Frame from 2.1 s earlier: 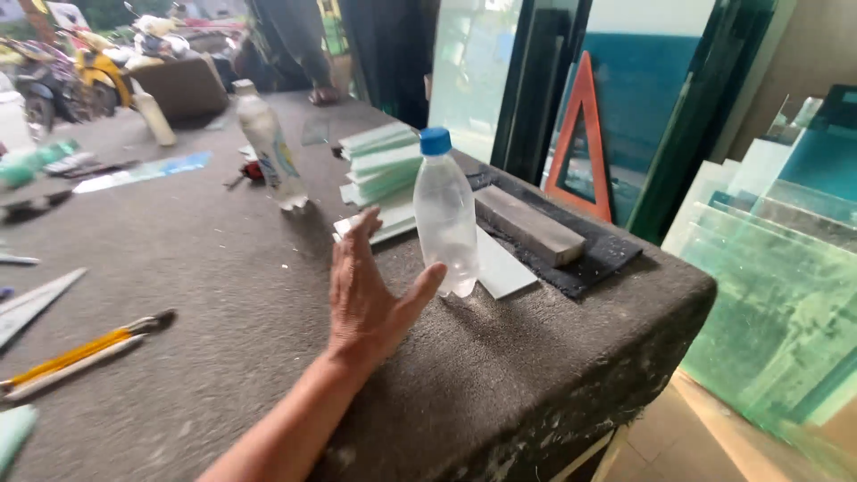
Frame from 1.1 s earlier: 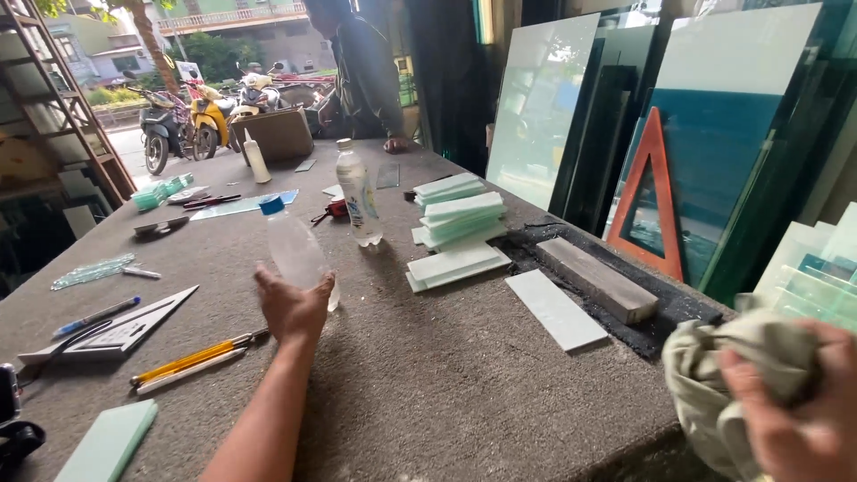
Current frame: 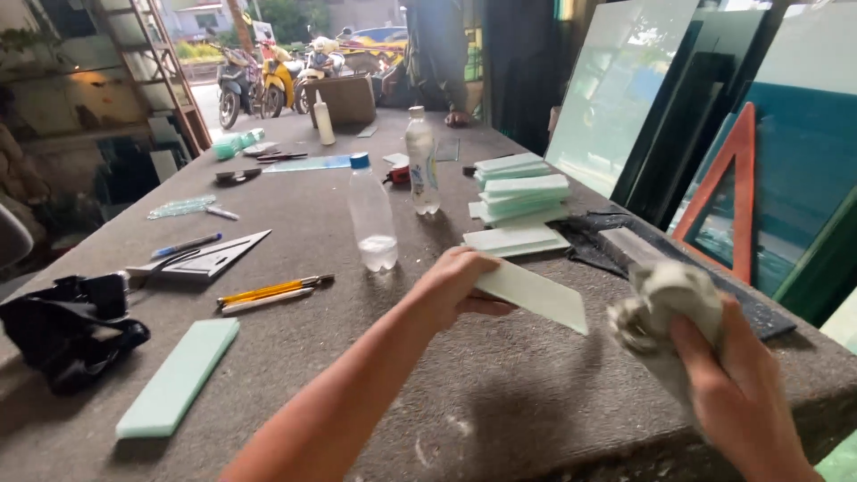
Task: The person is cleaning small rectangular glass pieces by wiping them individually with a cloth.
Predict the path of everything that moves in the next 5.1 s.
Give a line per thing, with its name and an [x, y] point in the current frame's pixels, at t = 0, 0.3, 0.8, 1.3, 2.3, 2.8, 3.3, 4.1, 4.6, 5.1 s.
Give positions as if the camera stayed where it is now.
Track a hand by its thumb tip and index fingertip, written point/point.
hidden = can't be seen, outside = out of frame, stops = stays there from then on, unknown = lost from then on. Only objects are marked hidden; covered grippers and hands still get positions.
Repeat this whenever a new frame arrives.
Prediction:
gray-green cloth: [666, 315] [421, 263] [436, 288] [396, 294] [387, 298] [377, 300] [507, 257] [454, 274] [469, 295] [405, 334]
small rectangular glass piece: [526, 291] [405, 296] [413, 299] [455, 291] [445, 296] [452, 297] [436, 297] [424, 300] [416, 269] [379, 270]
left hand: [499, 265]/[498, 263] [401, 274]/[412, 277] [383, 265]/[420, 278] [361, 267]/[412, 274] [349, 270]/[402, 261] [346, 270]/[399, 270] [408, 288]/[414, 282] [378, 246]/[399, 253] [421, 293]/[402, 281] [351, 259]/[418, 265]
right hand: [676, 319]/[685, 297] [411, 270]/[433, 252] [423, 299]/[425, 288] [401, 302]/[396, 286] [394, 311]/[396, 309] [392, 318]/[387, 305] [500, 251]/[506, 244] [434, 307]/[445, 280] [437, 265]/[448, 286] [389, 296]/[399, 312]

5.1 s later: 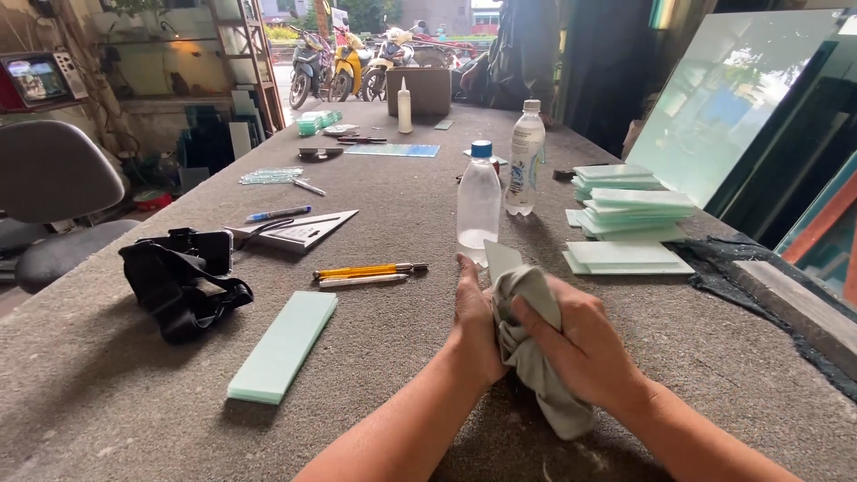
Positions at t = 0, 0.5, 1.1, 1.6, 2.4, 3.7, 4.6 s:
gray-green cloth: [533, 341] [509, 299] [589, 258] [526, 287] [553, 276] [545, 268] [548, 290]
small rectangular glass piece: [503, 268] [515, 263] [542, 328] [541, 356] [535, 338] [512, 250] [528, 304]
left hand: [465, 252]/[537, 269] [471, 255]/[543, 271] [504, 257]/[577, 315] [571, 298]/[582, 345] [547, 268]/[558, 323] [489, 239]/[527, 248] [512, 255]/[511, 259]
right hand: [523, 298]/[524, 316] [507, 309]/[510, 284] [609, 229]/[613, 218] [522, 303]/[551, 297] [536, 271]/[573, 210] [551, 260]/[533, 252] [527, 289]/[528, 292]

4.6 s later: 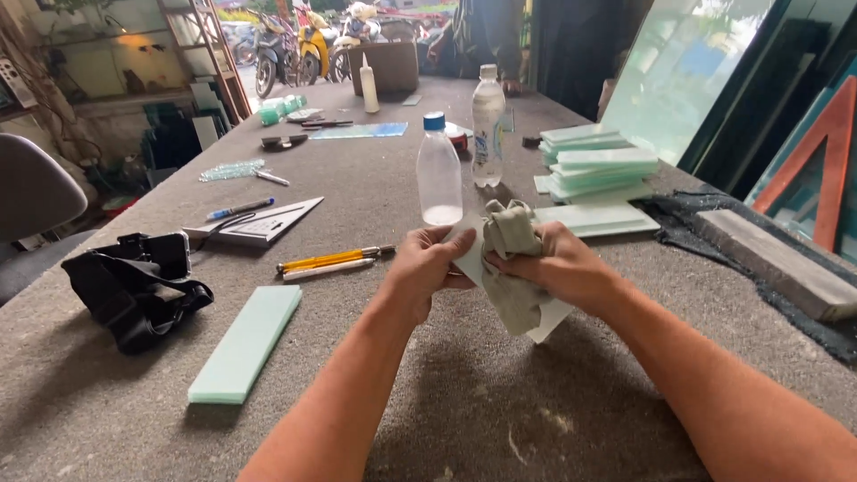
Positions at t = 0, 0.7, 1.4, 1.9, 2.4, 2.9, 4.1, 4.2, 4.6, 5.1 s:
gray-green cloth: [513, 261] [500, 245] [519, 267] [497, 248] [605, 259] [560, 269] [481, 237] [500, 221] [491, 243] [477, 248]
small rectangular glass piece: [495, 277] [468, 273] [486, 274] [476, 259] [520, 269] [505, 285] [494, 307] [496, 303] [492, 314] [486, 305]
left hand: [475, 229]/[477, 233] [468, 249]/[466, 248] [472, 263]/[470, 260] [490, 265]/[496, 253] [473, 276]/[472, 252] [515, 305]/[497, 249] [455, 230]/[506, 239] [467, 234]/[512, 240] [473, 240]/[495, 262] [452, 226]/[506, 249]
right hand: [492, 263]/[494, 266] [490, 261]/[501, 212] [523, 266]/[523, 231] [495, 248]/[509, 235] [589, 225]/[606, 254] [529, 255]/[543, 231] [477, 235]/[496, 242] [490, 224]/[503, 230] [490, 245]/[503, 246] [483, 237]/[490, 233]

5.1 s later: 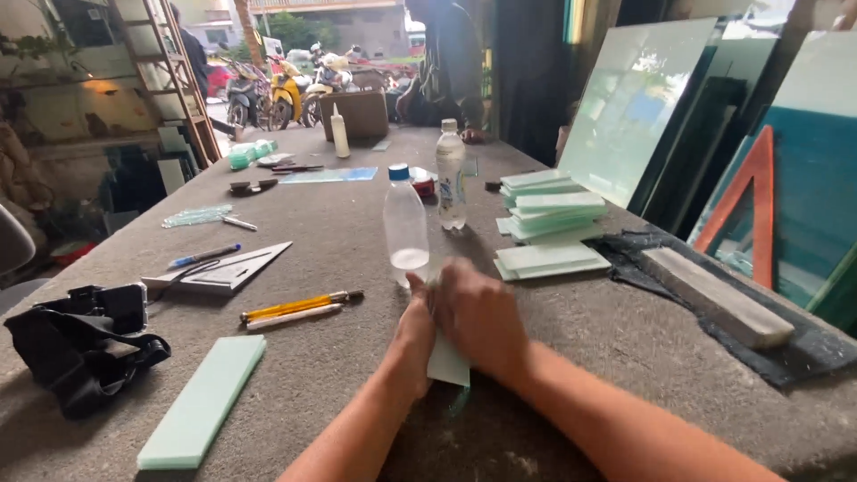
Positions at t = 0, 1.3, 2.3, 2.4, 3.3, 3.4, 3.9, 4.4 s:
gray-green cloth: [437, 292] [488, 300] [463, 315] [461, 312] [508, 282] [521, 264] [397, 311] [418, 312]
small rectangular glass piece: [447, 348] [462, 321] [323, 281] [344, 275] [471, 271] [455, 267] [407, 350] [432, 355]
left hand: [412, 271]/[465, 292] [450, 264]/[466, 299] [299, 273]/[316, 295] [326, 263]/[342, 290] [464, 309]/[444, 232] [465, 292]/[438, 251] [371, 262]/[420, 249] [392, 267]/[454, 269]
right hand: [442, 281]/[449, 277] [461, 247]/[467, 276] [442, 281]/[441, 303] [444, 266]/[436, 292] [488, 232]/[500, 244] [519, 207]/[527, 217] [401, 299]/[404, 252] [406, 308]/[389, 266]

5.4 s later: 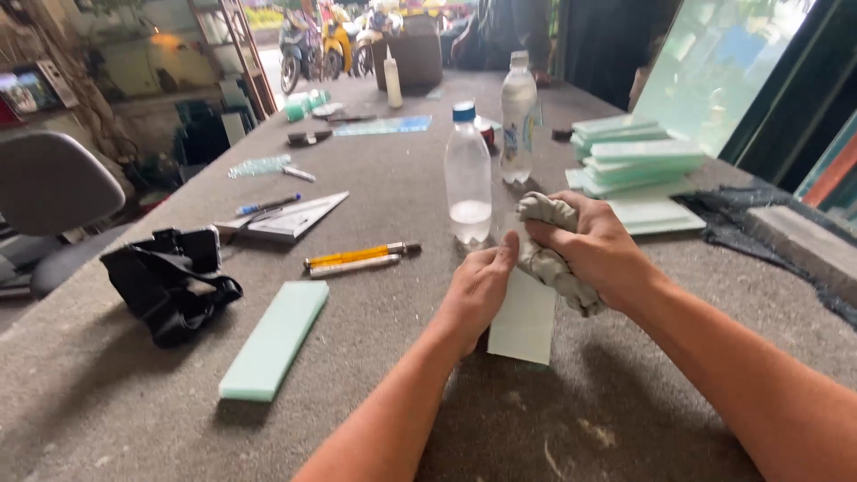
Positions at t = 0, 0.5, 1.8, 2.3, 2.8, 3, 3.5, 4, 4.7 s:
gray-green cloth: [552, 252] [576, 219] [533, 244] [555, 222] [497, 357] [528, 244] [486, 286] [573, 224] [572, 227]
small rectangular glass piece: [524, 311] [543, 262] [509, 259] [445, 235] [414, 226] [416, 221] [471, 240] [497, 259] [563, 267]
left hand: [512, 228]/[529, 272] [531, 249]/[526, 237] [487, 228]/[500, 255] [413, 200]/[472, 217] [377, 201]/[424, 200] [369, 197]/[423, 189] [447, 210]/[493, 221] [477, 210]/[502, 239] [476, 267]/[450, 270]
right hand: [524, 221]/[528, 210] [553, 196]/[565, 180] [513, 209]/[520, 242] [557, 188]/[573, 166] [481, 323]/[478, 317] [516, 242]/[510, 210] [487, 279]/[488, 273] [524, 204]/[532, 193] [547, 209]/[544, 220]

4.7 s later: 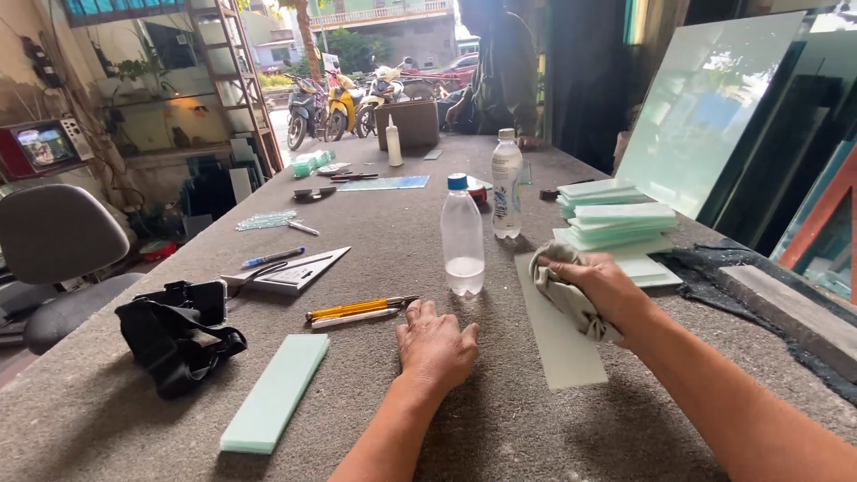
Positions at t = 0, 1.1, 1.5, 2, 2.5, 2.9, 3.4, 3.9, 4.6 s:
gray-green cloth: [565, 287] [479, 297] [622, 255] [583, 271] [586, 285] [584, 297] [575, 301] [623, 242] [657, 233]
small rectangular glass piece: [558, 325] [542, 369] [542, 369] [522, 361] [509, 361] [425, 294] [274, 372] [275, 376] hidden
left hand: [477, 323]/[452, 325] [416, 264]/[511, 258] [526, 362]/[546, 302] [517, 390]/[510, 335] [528, 386]/[490, 348] [454, 315]/[421, 284] [290, 369]/[249, 374] [301, 394]/[274, 356] [571, 288]/[545, 243]
right hand: [542, 270]/[539, 280] [490, 296]/[496, 268] [619, 229]/[636, 225] [563, 264]/[576, 257] [589, 291]/[585, 282] [572, 285]/[583, 284] [558, 284]/[576, 290] [621, 222]/[635, 214] [652, 231]/[683, 200]

